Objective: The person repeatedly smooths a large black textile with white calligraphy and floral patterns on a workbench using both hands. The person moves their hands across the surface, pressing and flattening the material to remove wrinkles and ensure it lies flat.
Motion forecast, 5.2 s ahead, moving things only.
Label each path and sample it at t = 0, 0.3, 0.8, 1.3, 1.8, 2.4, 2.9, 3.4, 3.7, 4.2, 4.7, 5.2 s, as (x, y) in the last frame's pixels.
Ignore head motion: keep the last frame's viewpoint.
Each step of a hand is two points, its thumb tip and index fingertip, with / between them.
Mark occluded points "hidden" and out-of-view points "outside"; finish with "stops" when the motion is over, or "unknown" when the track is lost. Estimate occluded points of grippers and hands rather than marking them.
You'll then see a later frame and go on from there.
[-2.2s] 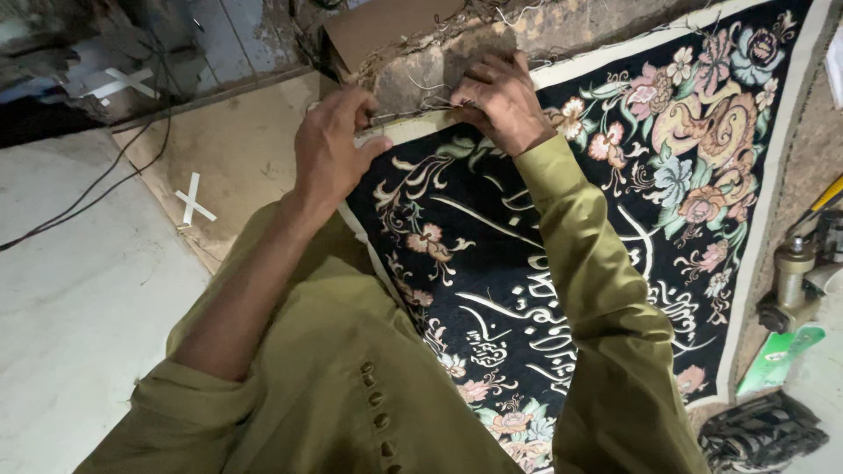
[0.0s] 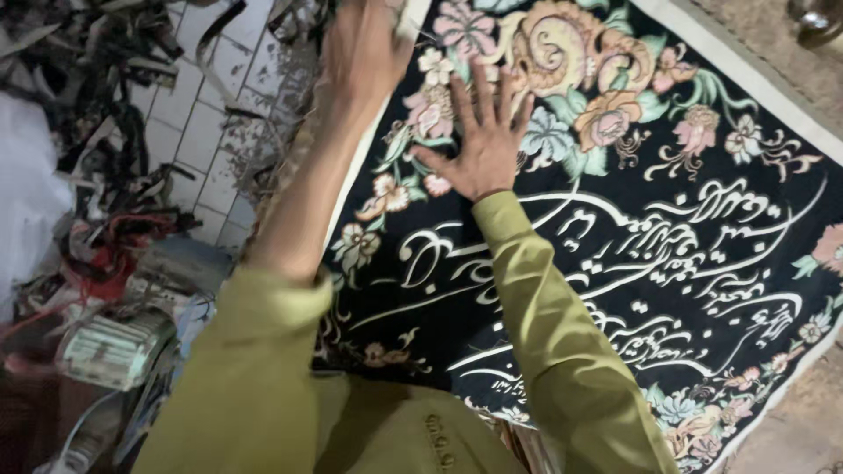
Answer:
black textile with white calligraphy and floral patterns: (613, 244) (612, 248) (583, 248) (583, 242) (574, 252) (563, 261) (563, 259) (553, 265) (559, 263) (558, 261) (557, 263) (551, 267)
right hand: (409, 151)/(456, 74) (420, 139)/(468, 61) (434, 119)/(482, 42) (433, 111)/(480, 32) (399, 229)/(418, 148) (386, 229)/(411, 152) (387, 226)/(414, 148) (366, 265)/(373, 203) (364, 264)/(375, 200) (364, 262)/(375, 197) (364, 257)/(375, 197) (353, 256)/(345, 213)

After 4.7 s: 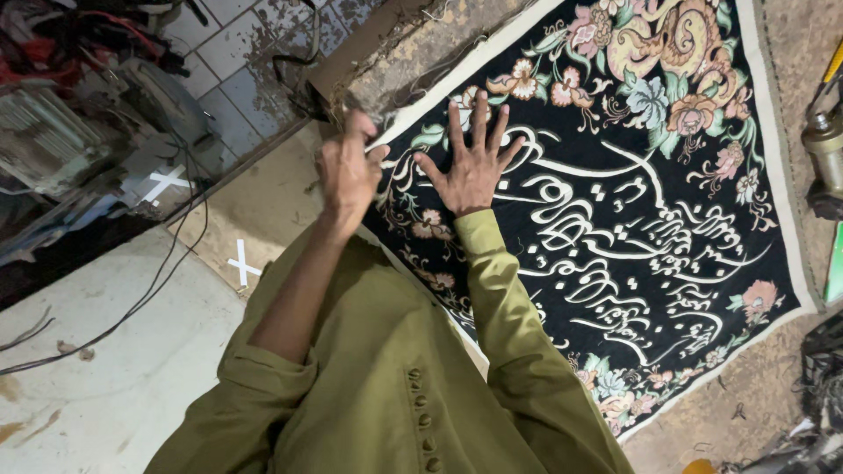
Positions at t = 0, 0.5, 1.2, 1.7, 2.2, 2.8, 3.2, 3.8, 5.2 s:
black textile with white calligraphy and floral patterns: (593, 221) (588, 221) (583, 215) (585, 211) (589, 212) (594, 212) (599, 220) (587, 200) (602, 234)
left hand: (372, 143)/(372, 132) (368, 151)/(339, 127) (346, 161)/(333, 129) (402, 129)/(420, 105) (414, 117)/(431, 85) (413, 125)/(427, 76) (394, 102)/(407, 60) (397, 70)/(395, 34) (431, 104)/(448, 81)
right hand: (412, 156)/(451, 105) (404, 150)/(420, 104) (414, 140)/(452, 87) (411, 135)/(449, 75) (404, 135)/(460, 64) (408, 132)/(441, 70) (403, 147)/(452, 97) (438, 171)/(480, 139) (466, 207)/(493, 186)

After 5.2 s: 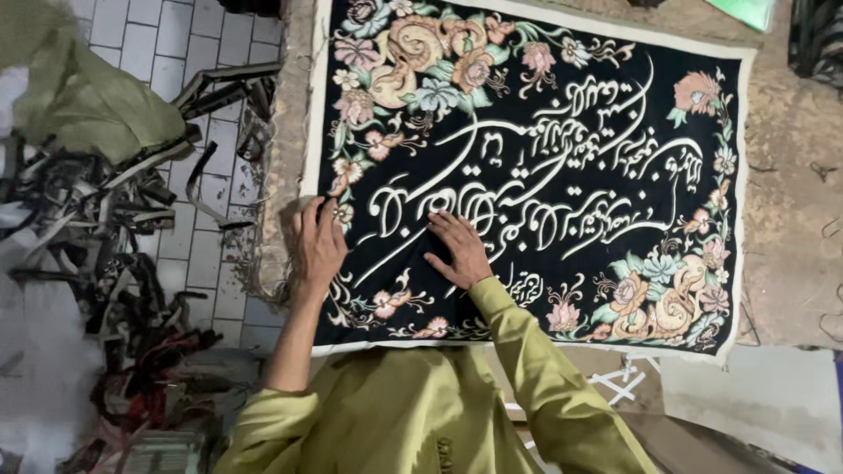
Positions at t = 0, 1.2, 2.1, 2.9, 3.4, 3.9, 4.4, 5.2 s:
black textile with white calligraphy and floral patterns: (527, 178) (525, 153) (509, 173) (512, 165) (510, 177) (511, 183) (506, 180) (513, 171)
left hand: (336, 223)/(331, 202) (339, 248)/(333, 223) (320, 216)/(329, 184) (338, 234)/(347, 201) (333, 242)/(345, 211) (331, 244)/(349, 213) (326, 291)/(323, 276) (321, 299)/(309, 296)

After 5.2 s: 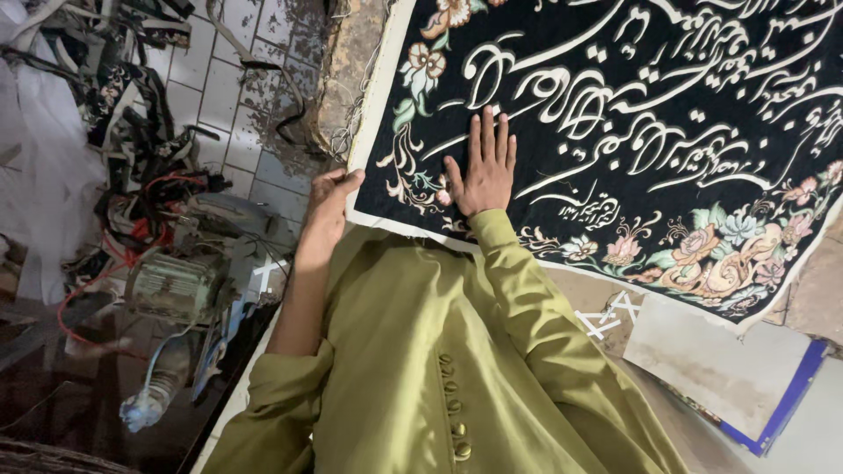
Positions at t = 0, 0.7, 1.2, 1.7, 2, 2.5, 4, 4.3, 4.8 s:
black textile with white calligraphy and floral patterns: (630, 72) (626, 79) (616, 87) (592, 115) (598, 112) (606, 105) (603, 99) stops
left hand: (363, 168)/(347, 163) (421, 109)/(424, 72) (419, 145)/(423, 113) (388, 142)/(414, 113) (388, 139)/(415, 109) (380, 141)/(404, 108) (392, 83)/(426, 33) stops
right hand: (447, 156)/(477, 115) (426, 138)/(453, 98) (405, 151)/(436, 106) (411, 189)/(452, 151) (438, 201)/(479, 170) (408, 161)/(446, 122) (453, 152)/(498, 114) (493, 155)/(545, 131) (462, 154)/(509, 122)

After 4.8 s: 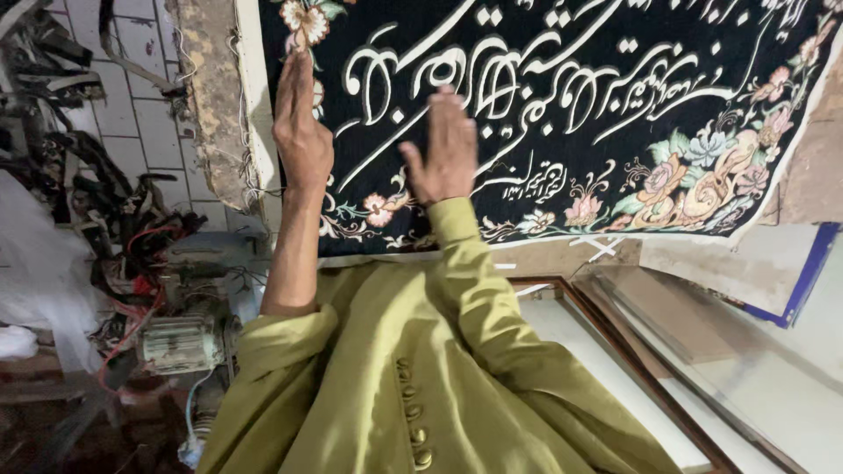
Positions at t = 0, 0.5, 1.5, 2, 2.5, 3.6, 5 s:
black textile with white calligraphy and floral patterns: (529, 42) (540, 27) (536, 8) (547, 13) (562, 7) (554, 9) (539, 21)
left hand: (297, 103)/(304, 49) (290, 37)/outside (290, 38)/outside outside outside outside outside
right hand: (398, 145)/(436, 96) (365, 117)/(375, 63) (403, 55)/(446, 0) (328, 19)/outside (462, 11)/outside outside outside

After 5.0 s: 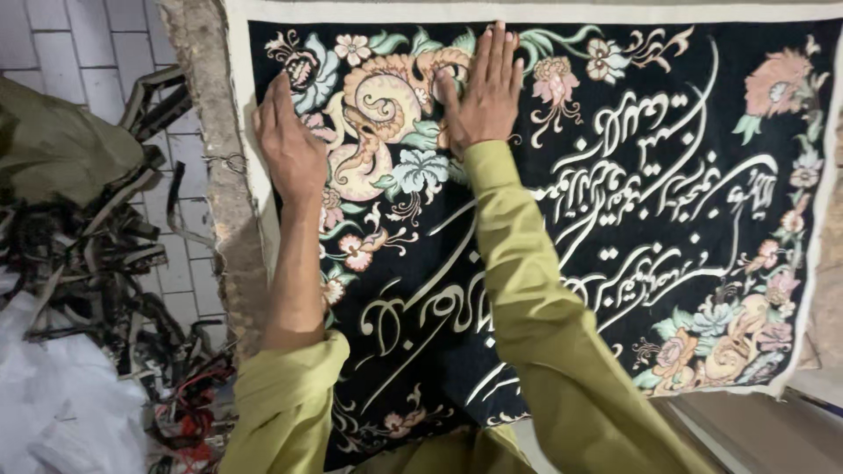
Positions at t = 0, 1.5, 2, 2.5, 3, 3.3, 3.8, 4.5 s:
black textile with white calligraphy and floral patterns: (527, 217) (522, 203) (546, 215) (528, 212) (534, 217) (526, 218) (514, 227) (524, 234)
left hand: (288, 118)/(278, 76) (273, 101)/(265, 62) (289, 90)/(274, 49) (343, 270)/(334, 239) (344, 261)/(342, 230) (319, 284)/(321, 252) (321, 309)/(320, 283) (334, 298)/(327, 273)
right hand: (431, 73)/(481, 32) (342, 193)/(376, 143) (484, 223)/(536, 190) (353, 269)/(383, 224) (497, 265)/(543, 239) (341, 305)/(357, 264) (387, 319)/(419, 282) (419, 329)/(455, 294)

